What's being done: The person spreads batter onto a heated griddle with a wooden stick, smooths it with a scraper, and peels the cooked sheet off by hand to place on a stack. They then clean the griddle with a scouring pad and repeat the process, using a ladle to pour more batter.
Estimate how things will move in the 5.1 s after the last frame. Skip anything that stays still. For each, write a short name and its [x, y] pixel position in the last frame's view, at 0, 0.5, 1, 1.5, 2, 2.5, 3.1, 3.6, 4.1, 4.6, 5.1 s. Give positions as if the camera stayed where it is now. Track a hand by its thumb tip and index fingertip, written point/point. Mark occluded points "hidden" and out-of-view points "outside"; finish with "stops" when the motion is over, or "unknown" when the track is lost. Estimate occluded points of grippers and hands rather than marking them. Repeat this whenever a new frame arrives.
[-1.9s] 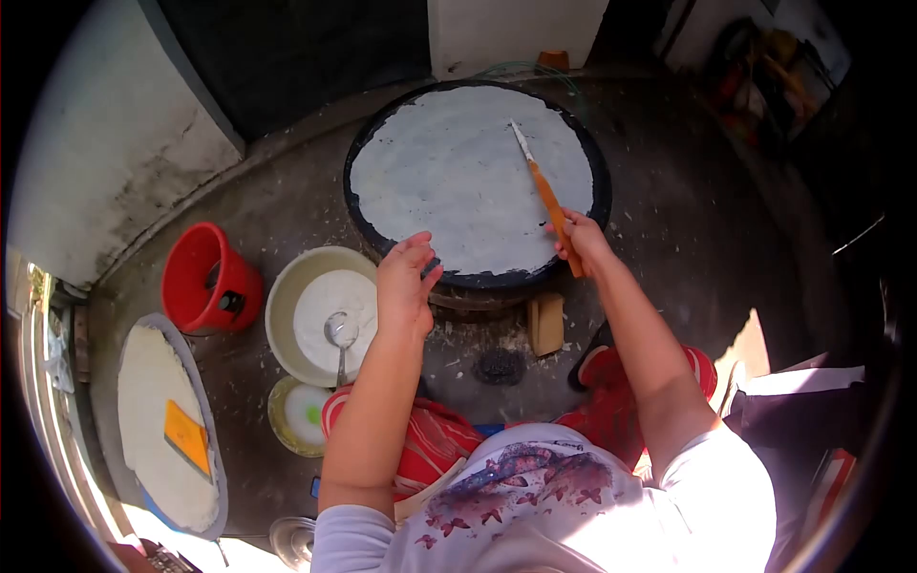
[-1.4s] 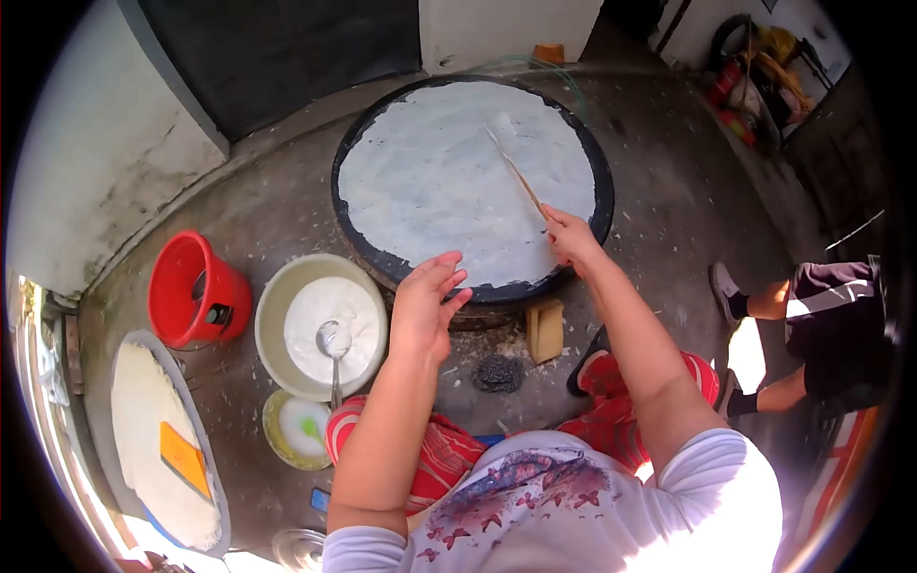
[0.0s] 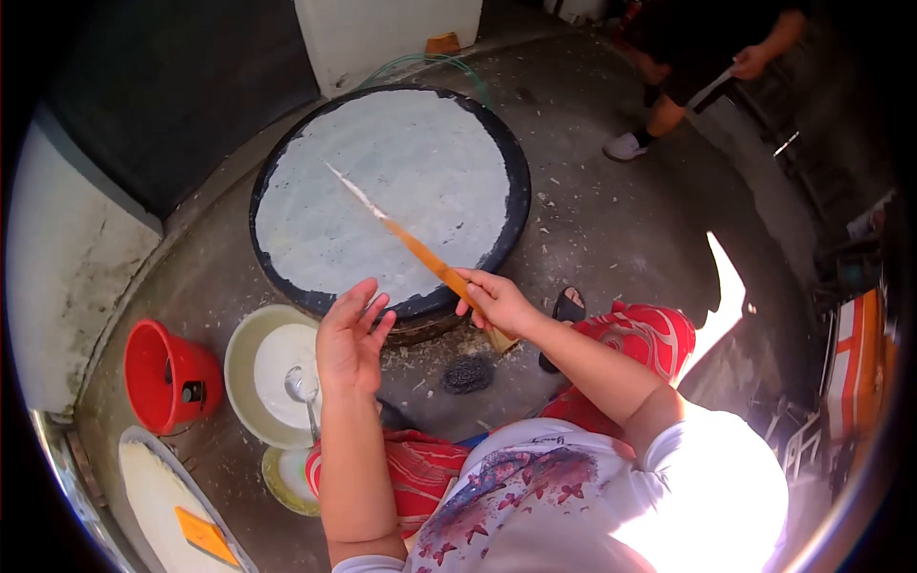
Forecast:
long wooden spreading stick: [415, 248] [409, 229] [374, 221] [381, 233] [423, 220] [405, 206] [369, 304] [483, 256] [476, 262] [378, 259] [354, 265]
left hand: [360, 294]/[364, 284] [372, 295]/[378, 286] [383, 296]/[391, 284] [380, 299]/[389, 287] [377, 299]/[383, 290] [380, 298]/[387, 288] [392, 300]/[398, 289] [397, 302]/[403, 291] [398, 303]/[404, 293] [393, 303]/[397, 288] [394, 313]/[400, 295]
right hand: [469, 290]/[454, 271] [465, 272]/[453, 256] [429, 261]/[412, 237] [427, 261]/[412, 246] [465, 255]/[454, 244] [433, 249]/[428, 229] [468, 338]/[448, 325] [532, 328]/[523, 310] [522, 327]/[516, 304] [440, 303]/[425, 284] [406, 308]/[391, 285]

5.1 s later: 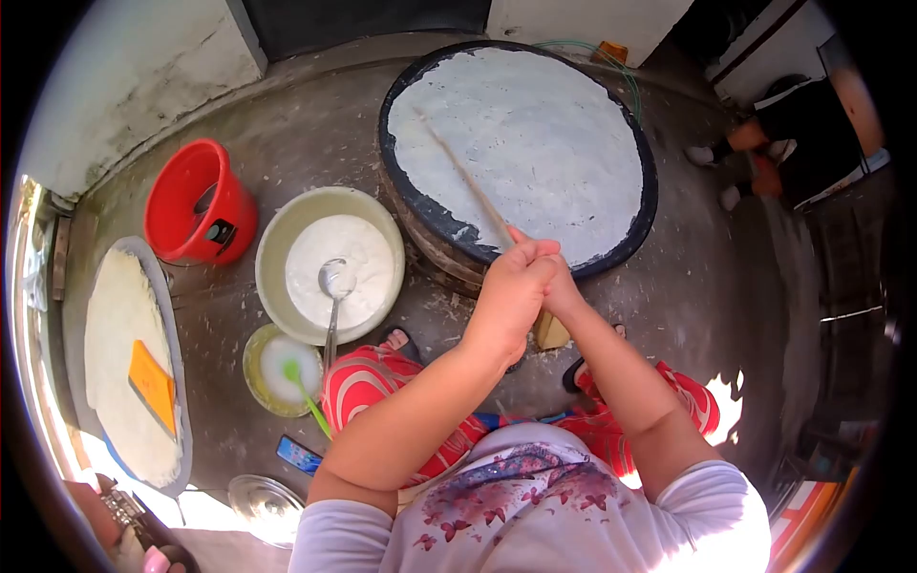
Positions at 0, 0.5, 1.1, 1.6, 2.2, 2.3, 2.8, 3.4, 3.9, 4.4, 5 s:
long wooden spreading stick: [480, 196] [373, 263] stops
yellow scraper with metal blade: [152, 385] [152, 385] [152, 385] [119, 363] [497, 348] [531, 315] [665, 189] [616, 79] [530, 34] [367, 101] [679, 155]
left hand: [557, 262]/[559, 249] [542, 248]/[544, 237] [163, 324]/[139, 313] [126, 392]/[128, 392] [463, 410]/[496, 370] [484, 390]/[507, 346] [389, 376]/[349, 335] unknown
right hand: [517, 263]/[512, 234] [408, 325]/[410, 293] [517, 388]/[509, 374] [511, 373]/[504, 359] [547, 345]/[551, 319] [574, 349]/[581, 316] [675, 191]/[698, 179] [627, 81]/[636, 65] [545, 31]/[538, 13] [384, 76]/[358, 75] [684, 155]/[698, 150]

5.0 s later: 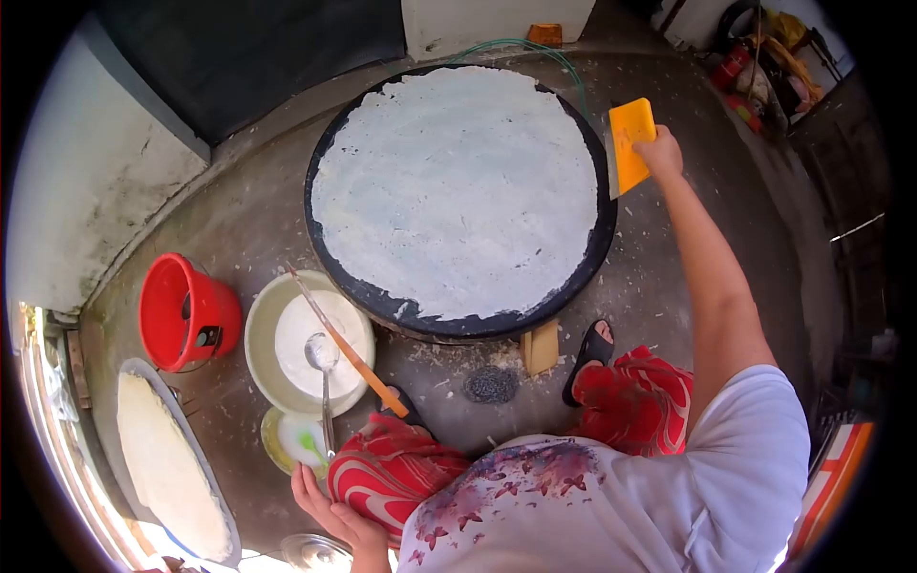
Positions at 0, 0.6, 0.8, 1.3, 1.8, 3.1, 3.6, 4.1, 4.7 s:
yellow scraper with metal blade: [629, 145] [520, 412] [516, 397] [414, 396] [323, 367] [442, 175] [609, 168] [516, 60] [280, 169]
left hand: [332, 505]/[306, 470] [343, 506]/[315, 471] [343, 503]/[316, 470] [341, 502]/[313, 471] [341, 491]/[314, 466] [330, 499]/[314, 467] [330, 476]/[317, 447] [338, 419]/[321, 396] [325, 419]/[314, 392]
right hand: [634, 143]/[651, 131] [541, 416]/[548, 391] [553, 392]/[545, 374] [457, 385]/[441, 378] [366, 350]/[361, 342] [479, 160]/[496, 139] [624, 166]/[644, 150] [538, 59]/[536, 40] [295, 153]/[268, 162]

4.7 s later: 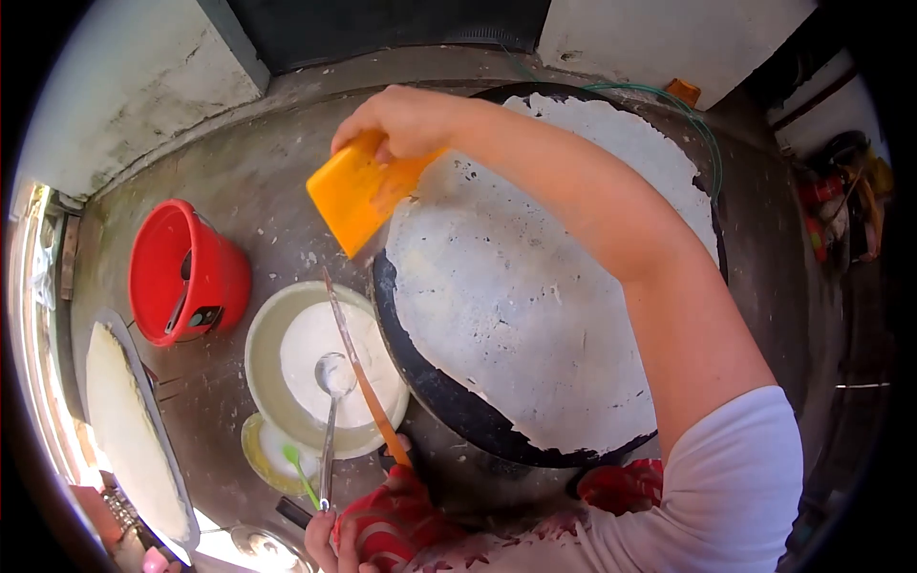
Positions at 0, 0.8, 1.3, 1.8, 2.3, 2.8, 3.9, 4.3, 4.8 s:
yellow scraper with metal blade: [365, 191] [747, 360] [698, 408] [647, 455] [601, 528] [545, 517] [620, 432] [615, 368] [620, 398]
thin round white pancake sheet: [545, 279] [545, 279] [545, 279] [545, 279] [578, 262] [584, 238] [607, 236] [614, 234] [632, 236]
left hand: [370, 568]/[353, 523] outside outside [559, 527]/[609, 524] [521, 425]/[536, 416] [538, 371]/[530, 354] [617, 332]/[610, 312] [658, 323]/[654, 298] [713, 301]/[713, 275]
right hand: [390, 152]/[343, 150] [754, 370]/[762, 361] [704, 418]/[715, 409] [648, 464]/[664, 455] [615, 537]/[626, 529] [557, 524]/[556, 519] [641, 446]/[638, 441] [559, 368]/[558, 359] [629, 423]/[631, 418]

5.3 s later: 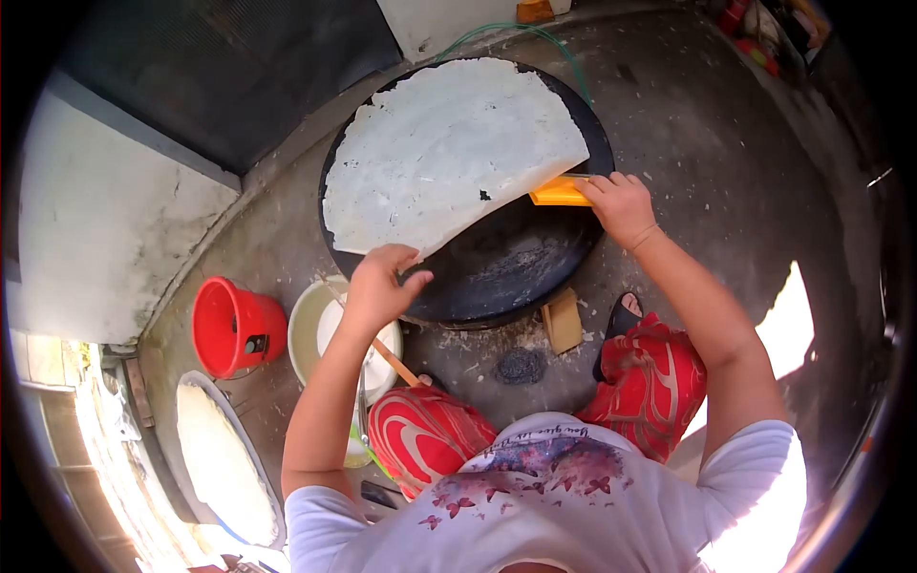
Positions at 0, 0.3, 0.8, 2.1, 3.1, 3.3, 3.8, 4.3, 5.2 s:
long wooden spreading stick: [378, 345] [378, 345] [378, 345] [378, 345] [378, 345] [378, 345] [378, 345] [378, 345] [330, 363]
yellow scraper with metal blade: [565, 191] [589, 211] [531, 156] [683, 208] [277, 223] [192, 287] [223, 467] [327, 340] [218, 446]
thin round white pancake sheet: [447, 155] [461, 167] [480, 115] [442, 212] [178, 366] [193, 375] [191, 462] [230, 465] [226, 465]
left hand: [431, 281]/[411, 248] [549, 258]/[531, 205] [470, 111]/[465, 113] [424, 290]/[380, 263] [105, 419]/[107, 421] [121, 414]/[118, 406] [225, 547]/[211, 541] [268, 530]/[259, 522] [227, 454]/[227, 451]
right hand: [599, 201]/[589, 192] [616, 220]/[604, 205] [558, 154]/[548, 151] [710, 229]/[710, 210] [219, 177]/[216, 144] [124, 256]/[124, 249] [175, 437]/[156, 438] [277, 312]/[272, 290] [316, 393]/[321, 387]

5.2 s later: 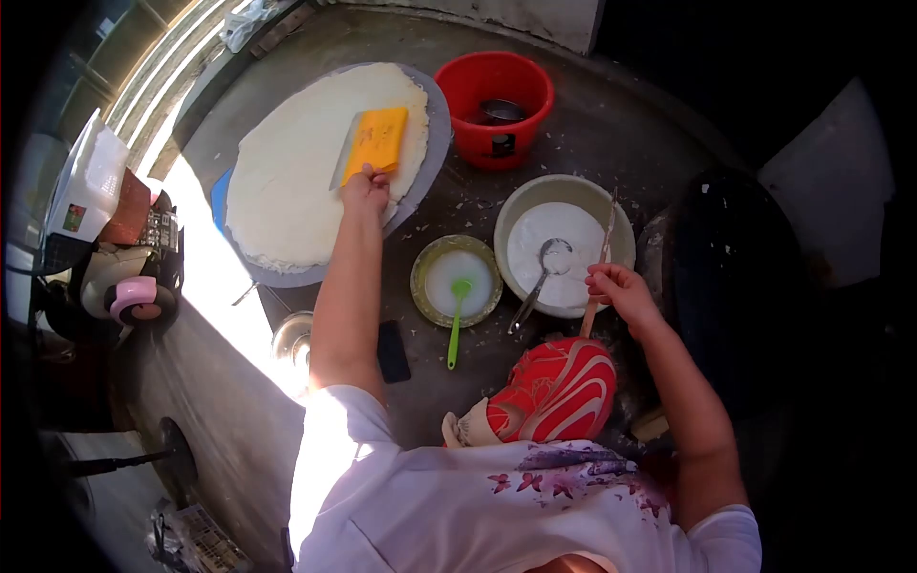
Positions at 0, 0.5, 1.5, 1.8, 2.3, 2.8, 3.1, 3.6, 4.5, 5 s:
long wooden spreading stick: [602, 265] [592, 277] [741, 346] [627, 299] [578, 273] stops
steel wool scouring pad: [600, 408] [600, 408] [600, 408] [600, 408] [601, 403] [628, 398] [686, 312] [699, 191] [768, 215] [740, 180]
left hand: [365, 162]/[365, 160] [483, 303]/[479, 285] [512, 335]/[513, 323] [542, 340]/[543, 317] [580, 381]/[580, 339] [584, 375]/[583, 334] [589, 366]/[583, 328] [606, 343]/[597, 310] [626, 325]/[617, 300] [651, 312]/[636, 294]
right hand: [593, 275]/[587, 271] [589, 313]/[589, 320] [718, 376]/[741, 361] [630, 362]/[642, 331] [594, 420]/[591, 414] [646, 413]/[651, 403] [696, 322]/[694, 306] [706, 194]/[697, 180] [771, 213]/[768, 212] [747, 183]/[744, 175]

